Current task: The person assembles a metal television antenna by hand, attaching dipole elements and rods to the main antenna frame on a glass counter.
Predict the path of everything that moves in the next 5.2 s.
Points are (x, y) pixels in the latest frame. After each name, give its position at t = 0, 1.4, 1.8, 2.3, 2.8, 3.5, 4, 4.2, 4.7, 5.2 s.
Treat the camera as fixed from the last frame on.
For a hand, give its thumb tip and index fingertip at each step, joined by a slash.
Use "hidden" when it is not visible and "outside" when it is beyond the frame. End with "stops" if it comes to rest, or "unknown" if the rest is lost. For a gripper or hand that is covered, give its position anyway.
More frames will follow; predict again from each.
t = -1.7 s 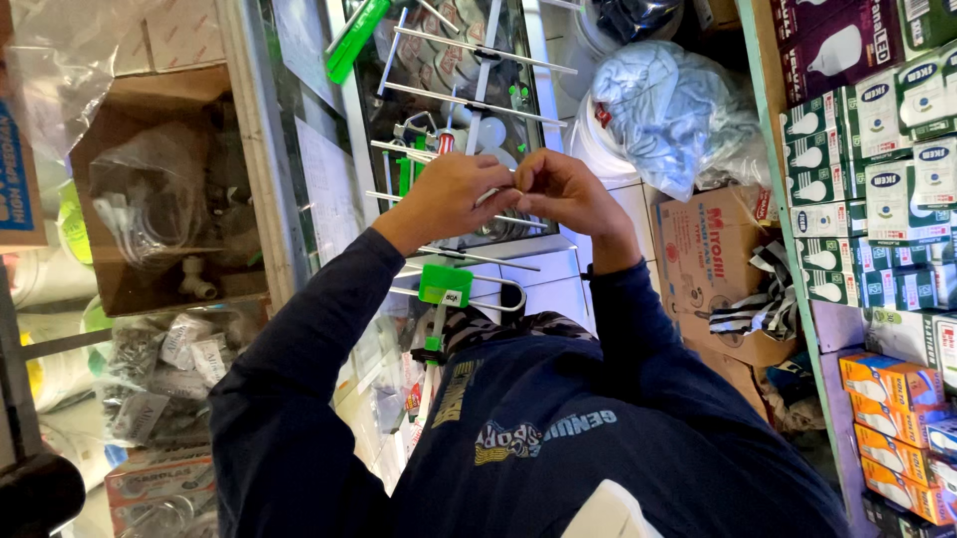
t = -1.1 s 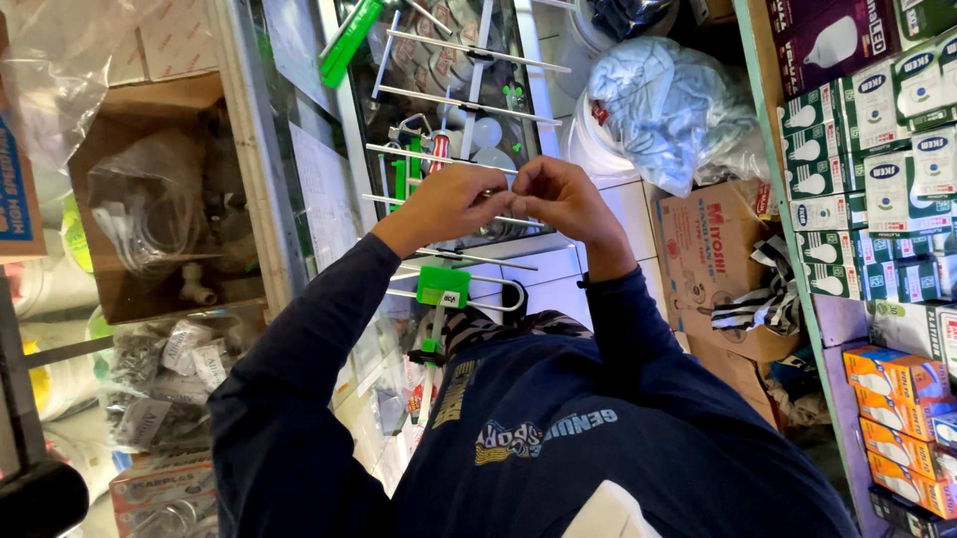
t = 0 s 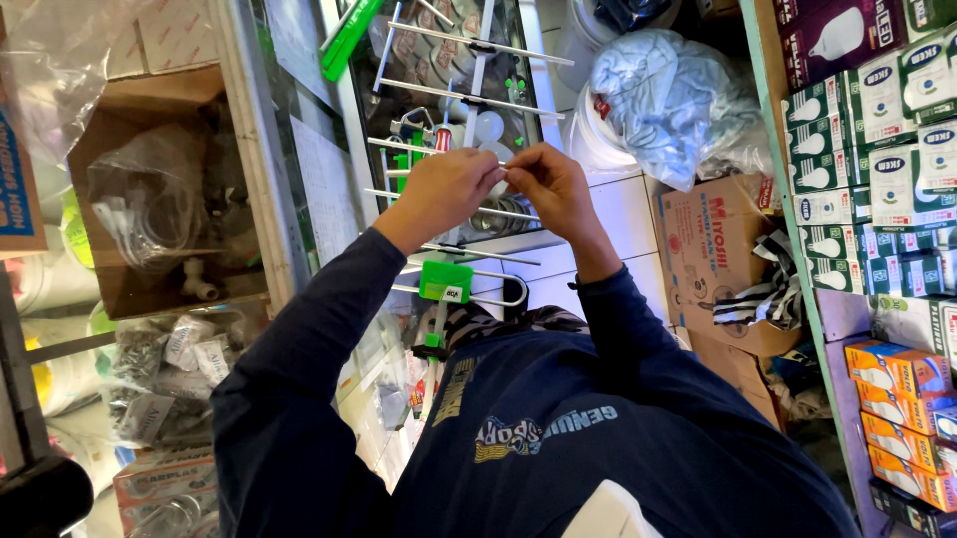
short silver antenna rod: (449, 155) (442, 159) (444, 165) (440, 181) (440, 181) (440, 174) (397, 159) (409, 152) (440, 132) (422, 89)
left hand: (501, 174)/(486, 174) (494, 175)/(477, 173) (483, 181)/(480, 173) (494, 182)/(481, 179) (492, 181)/(479, 178) (491, 174)/(482, 169) (451, 147)/(445, 143) (441, 149)/(448, 131) (393, 81)/(406, 93) (379, 64)/(382, 67)
right hand: (514, 173)/(514, 168) (505, 171)/(507, 166) (500, 179)/(502, 163) (505, 179)/(503, 172) (507, 178)/(504, 172) (505, 170)/(507, 165) (589, 132)/(591, 131) (554, 141)/(559, 135) (533, 142)/(538, 136) (535, 143)/(538, 137)

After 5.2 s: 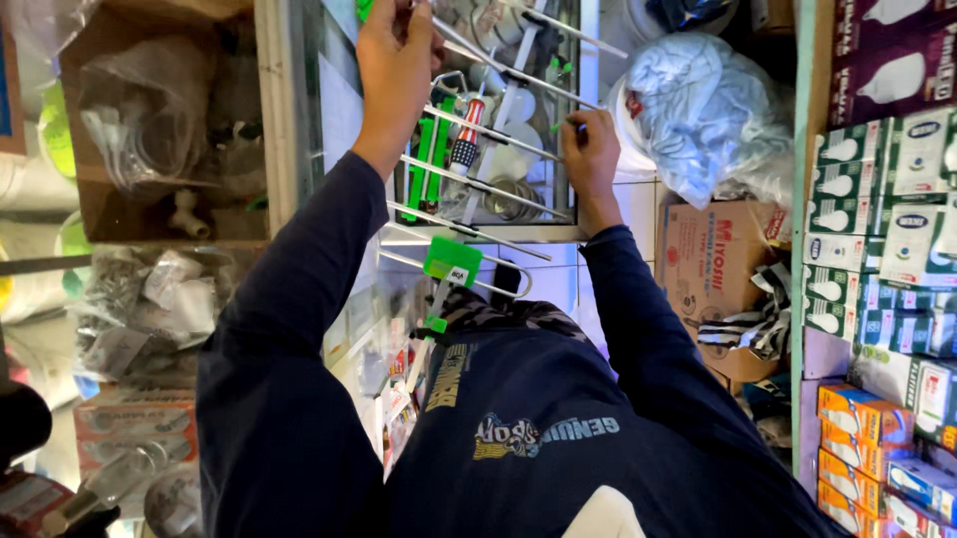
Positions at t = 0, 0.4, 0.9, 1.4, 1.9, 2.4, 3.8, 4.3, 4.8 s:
short silver antenna rod: (465, 43) (492, 52) (521, 85) (573, 82) (573, 90) (573, 114) stops
left hand: (425, 5)/(427, 10) (461, 28)/(459, 21) (501, 69)/(502, 58) (537, 79)/(535, 59) (517, 41)/(506, 32) (510, 44)/(492, 52) (402, 133)/(392, 127) (496, 15)/outside (508, 82)/(515, 53)
right hand: (566, 124)/(572, 119) (569, 121)/(576, 116) (570, 123)/(580, 113) (584, 117)/(586, 103) (598, 112)/(606, 105) (485, 174)/(479, 154) (616, 148)/(614, 141) (625, 92)/(630, 62) (657, 67)/(656, 65)

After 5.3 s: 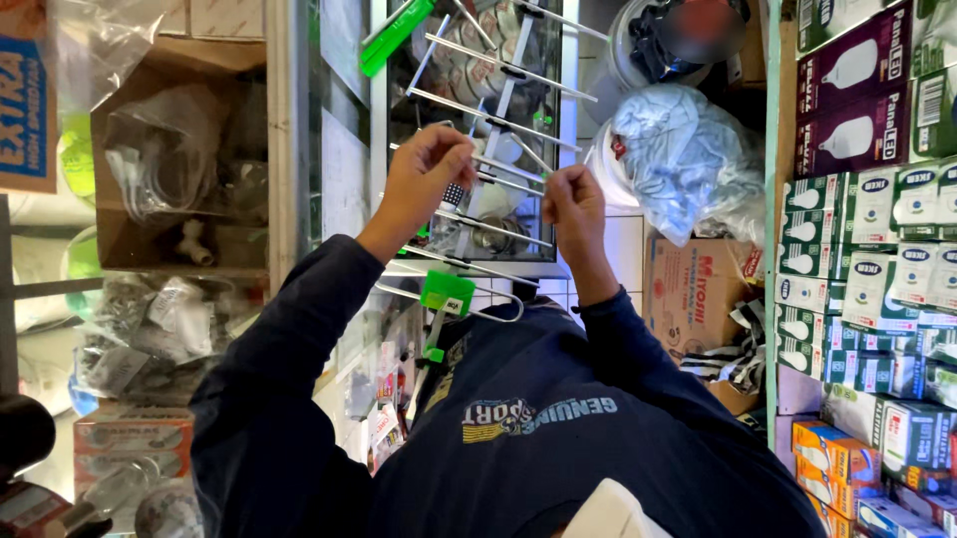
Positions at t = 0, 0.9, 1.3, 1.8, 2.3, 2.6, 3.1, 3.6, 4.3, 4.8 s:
short silver antenna rod: (505, 167) (450, 227) (461, 235) (468, 238) hidden hidden hidden (435, 152) (410, 184) (413, 199)
left hand: (465, 150)/(469, 149) (501, 250)/(502, 236) (515, 264)/(509, 254) (513, 271)/(506, 264) (495, 238)/(497, 227) (505, 232)/(500, 218) (496, 195)/(497, 185) (484, 142)/(483, 132) (464, 183)/(460, 182) (461, 195)/(457, 193)
right hand: (557, 175)/(557, 182) (507, 246)/(513, 237) (520, 266)/(528, 251) (521, 272)/(531, 260) (519, 231)/(514, 220) (511, 220)/(502, 225) (505, 190)/(509, 184) (494, 141)/(492, 120) (474, 181)/(476, 172) (468, 198)/(473, 185)

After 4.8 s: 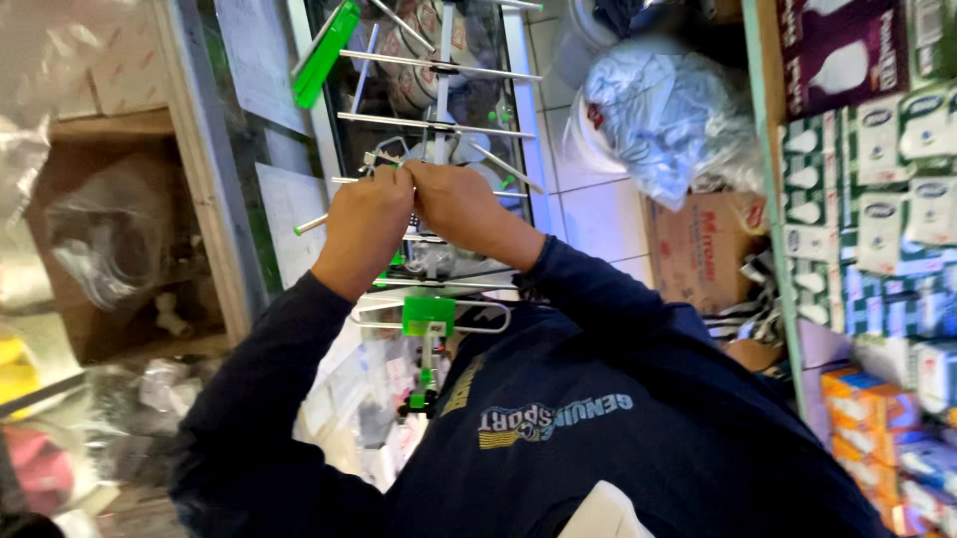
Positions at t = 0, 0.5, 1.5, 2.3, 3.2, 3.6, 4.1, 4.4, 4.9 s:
short silver antenna rod: (350, 208) (348, 208) (369, 162) (341, 103) (393, 179) (392, 176) hidden hidden hidden
left hand: (400, 194)/(396, 192) (406, 193)/(402, 190) (409, 157)/(403, 154) (289, 83)/(304, 86) (441, 174)/(440, 160) (459, 187)/(447, 180) (472, 173)/(470, 166) (467, 161)/(467, 151) (458, 124)/(454, 112)
right hand: (409, 194)/(412, 179) (418, 195)/(408, 170) (514, 139)/(500, 127) (465, 89)/(465, 75) (452, 162)/(459, 147) (463, 175)/(466, 166) (464, 111)/(475, 136) (466, 94)/(463, 109) (443, 60)/(457, 90)

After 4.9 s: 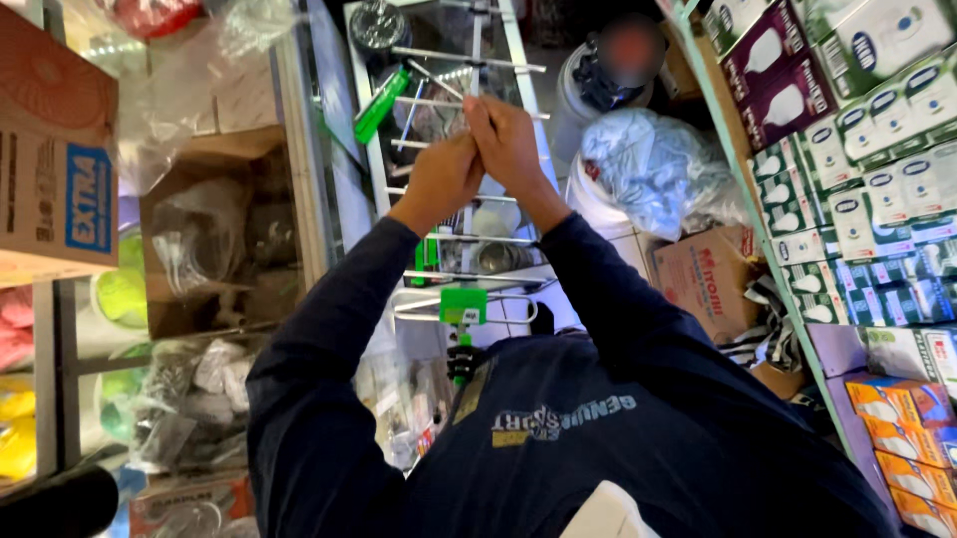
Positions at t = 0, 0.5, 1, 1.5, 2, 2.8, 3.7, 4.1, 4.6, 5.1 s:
short silver antenna rod: hidden (423, 168) (427, 169) (428, 161) (424, 145) stops
left hand: (480, 157)/(477, 149) (475, 161)/(468, 156) (475, 164)/(470, 158) (474, 147)/(471, 140) (475, 139)/(472, 134) (462, 148)/(460, 135) (464, 139)/(462, 133) (459, 144)/(463, 135) (463, 135)/(462, 128) (466, 131)/(463, 128)
right hand: (469, 100)/(479, 127) (463, 111)/(478, 134) (458, 110)/(470, 135) (482, 146)/(479, 136) (480, 134)/(481, 129) (473, 140)/(472, 138) (481, 129)/(477, 120) (480, 128)/(480, 125) (475, 123)/(476, 120) (478, 132)/(472, 121)

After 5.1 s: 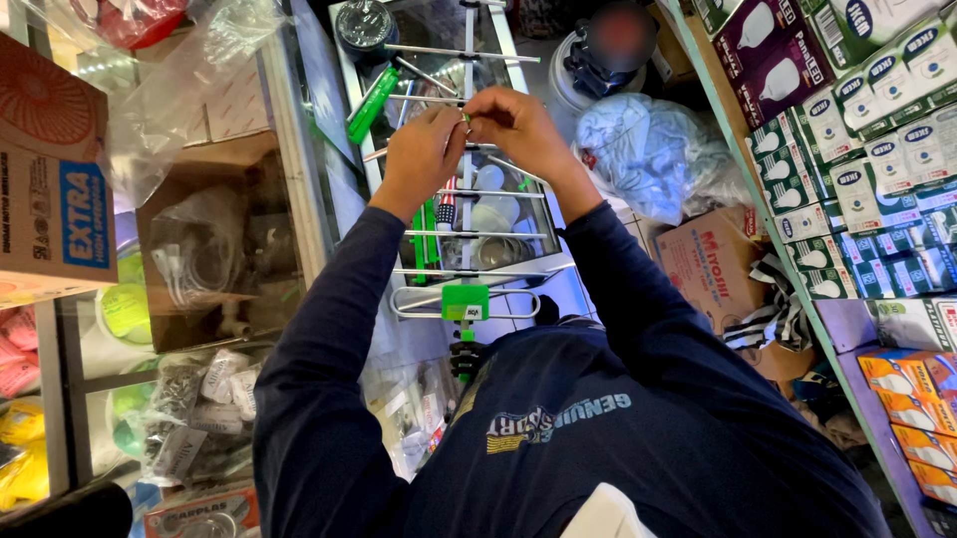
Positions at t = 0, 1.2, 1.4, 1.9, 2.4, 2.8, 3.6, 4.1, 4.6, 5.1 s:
short silver antenna rod: (413, 140) (414, 146) (411, 145) (409, 147) (394, 142) (412, 142) (392, 152) (400, 150) (396, 145) (437, 147)
left hand: (462, 125)/(459, 122) (461, 131)/(460, 125) (459, 134)/(459, 125) (461, 141)/(457, 137) (440, 129)/(441, 123) (387, 98)/(392, 97) (360, 107)/(370, 111) (361, 110)/(371, 116) (349, 118)/(357, 121) (408, 141)/(415, 138)
right hand: (474, 126)/(468, 114) (471, 122)/(469, 118) (470, 124)/(470, 118) (472, 130)/(474, 124) (484, 108)/(487, 102) (541, 112)/(540, 109) (548, 122)/(545, 116) (600, 112)/(577, 117) (647, 114)/(635, 118) (465, 142)/(453, 114)

